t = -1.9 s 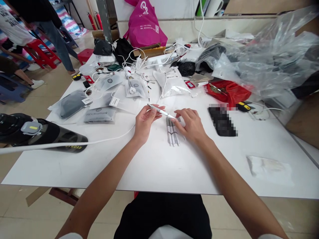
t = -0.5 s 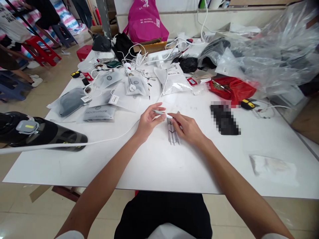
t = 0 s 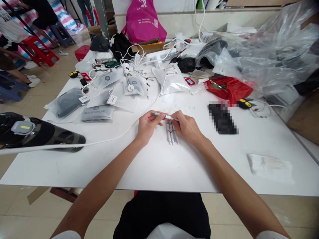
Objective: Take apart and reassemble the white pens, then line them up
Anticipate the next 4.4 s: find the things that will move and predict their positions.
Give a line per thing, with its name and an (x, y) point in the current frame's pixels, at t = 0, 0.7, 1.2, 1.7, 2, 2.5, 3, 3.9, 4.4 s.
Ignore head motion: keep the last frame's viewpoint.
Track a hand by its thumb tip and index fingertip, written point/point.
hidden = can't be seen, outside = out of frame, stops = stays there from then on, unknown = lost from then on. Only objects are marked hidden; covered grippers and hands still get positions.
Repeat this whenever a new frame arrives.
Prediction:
white pen with grey grip: (166, 117) (165, 116) (162, 113) (163, 113) (165, 117) (157, 111) (158, 112) (159, 114) (164, 115)
left hand: (165, 113)/(163, 115) (166, 114)/(162, 118) (159, 108)/(155, 113) (159, 108)/(156, 112) (167, 114)/(164, 114) (160, 110)/(157, 109) (161, 110)/(158, 110) (161, 110)/(159, 112) (165, 114)/(163, 114)
right hand: (172, 120)/(170, 118) (169, 120)/(168, 119) (172, 118)/(170, 115) (174, 117)/(171, 115) (165, 125)/(169, 110) (210, 138)/(225, 125) (212, 138)/(220, 129) (171, 114)/(167, 111) (169, 121)/(167, 120)

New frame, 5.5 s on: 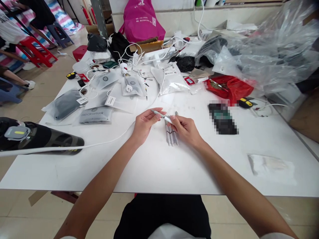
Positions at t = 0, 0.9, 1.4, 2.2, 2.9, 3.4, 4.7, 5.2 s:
white pen with grey grip: (167, 119) (169, 116) (173, 116) (177, 114) (185, 116) (207, 115) (147, 113) (151, 120)
left hand: (162, 115)/(162, 110) (161, 114)/(161, 112) (165, 118)/(162, 116) (172, 126)/(170, 119) (172, 123)/(168, 122) (160, 113)/(161, 116) (143, 105)/(147, 104) (156, 116)/(156, 109)
right hand: (170, 118)/(170, 125) (174, 115)/(174, 120) (178, 112)/(178, 119) (177, 115)/(178, 107) (201, 100)/(193, 109) (226, 97)/(218, 114) (220, 133)/(226, 127) (209, 130)/(224, 114)

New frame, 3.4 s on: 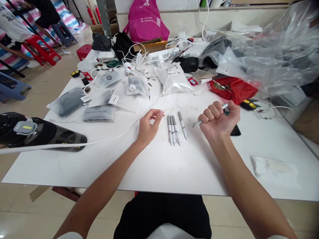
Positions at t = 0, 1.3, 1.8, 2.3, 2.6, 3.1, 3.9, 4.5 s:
white pen with grey grip: (210, 115) (113, 120) (145, 116) (148, 118) (147, 120) (145, 123) stops
left hand: (164, 112)/(165, 115) (148, 103)/(151, 103) (159, 115)/(159, 108) (154, 118)/(157, 113) (150, 121)/(159, 113) (151, 115)/(156, 110) (151, 112)/(156, 109) (169, 129)/(171, 123)
right hand: (230, 98)/(222, 115) (223, 134)/(229, 128) (212, 130)/(227, 115) (219, 136)/(234, 127) (220, 136)/(232, 127) (221, 136)/(232, 129) (220, 136)/(232, 129) (215, 134)/(227, 123)

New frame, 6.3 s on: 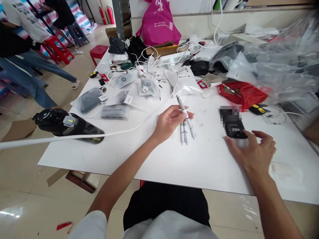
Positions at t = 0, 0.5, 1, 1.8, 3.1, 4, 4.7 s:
white pen with grey grip: (184, 113) (172, 110) (172, 114) (172, 117) (173, 117) (178, 115) (176, 112)
left hand: (189, 115)/(188, 111) (176, 111)/(177, 110) (174, 111)/(179, 114) (177, 114)/(171, 113) (173, 110)/(170, 113) (173, 110)/(169, 112) (168, 107)/(165, 109)
right hand: (227, 139)/(241, 131) (220, 135)/(233, 127) (218, 133)/(229, 127) (178, 119)/(176, 121) (181, 121)/(178, 121) (184, 120)/(182, 115) (188, 117)/(184, 117)

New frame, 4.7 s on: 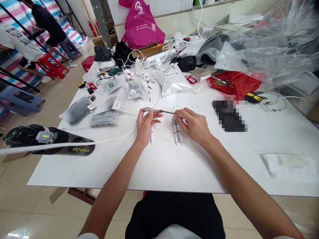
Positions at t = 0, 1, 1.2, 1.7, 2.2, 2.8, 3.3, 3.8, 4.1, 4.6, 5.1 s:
white pen with grey grip: (163, 112) (170, 118) (169, 119) (169, 120) (169, 120) (168, 119) (169, 119) (200, 109) (206, 117) (204, 116) (171, 117)
left hand: (153, 108)/(152, 111) (168, 118)/(168, 117) (168, 118)/(168, 117) (167, 119)/(168, 117) (167, 119)/(167, 117) (164, 116)/(165, 115) (157, 110)/(161, 112) (154, 108)/(159, 111) (152, 108)/(154, 111) (159, 121)/(163, 114) (154, 119)/(158, 111)
right hand: (177, 116)/(174, 116) (171, 122)/(170, 120) (170, 122)/(171, 120) (170, 123)/(169, 121) (169, 123)/(169, 120) (170, 122)/(170, 121) (170, 119)/(168, 124) (217, 89)/(206, 103) (229, 92)/(216, 113) (226, 93)/(209, 111) (173, 120)/(170, 118)

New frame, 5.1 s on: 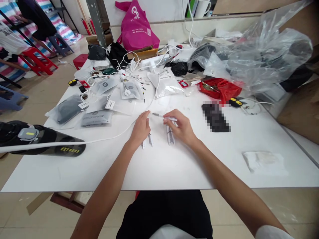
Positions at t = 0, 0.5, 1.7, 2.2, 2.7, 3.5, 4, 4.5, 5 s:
white pen with grey grip: (164, 117) (154, 137) stops
white pen with grey grip: (168, 134) hidden (163, 122) (165, 119) (162, 122) (162, 118) (160, 115) (159, 113) (162, 117)
left hand: (148, 119)/(152, 112) (154, 120)/(156, 115) (161, 118)/(163, 114) (163, 118)/(158, 113) (161, 118)/(159, 114) (162, 117)/(159, 117) (151, 109)/(148, 113) (146, 106)/(144, 111) (159, 114)/(158, 115)
right hand: (166, 120)/(164, 119) (156, 136)/(158, 131) (161, 124)/(160, 125) (164, 123)/(165, 125) (161, 126)/(162, 124) (165, 122)/(163, 123) (169, 118)/(167, 117) (171, 117)/(168, 117) (166, 121)/(165, 119)

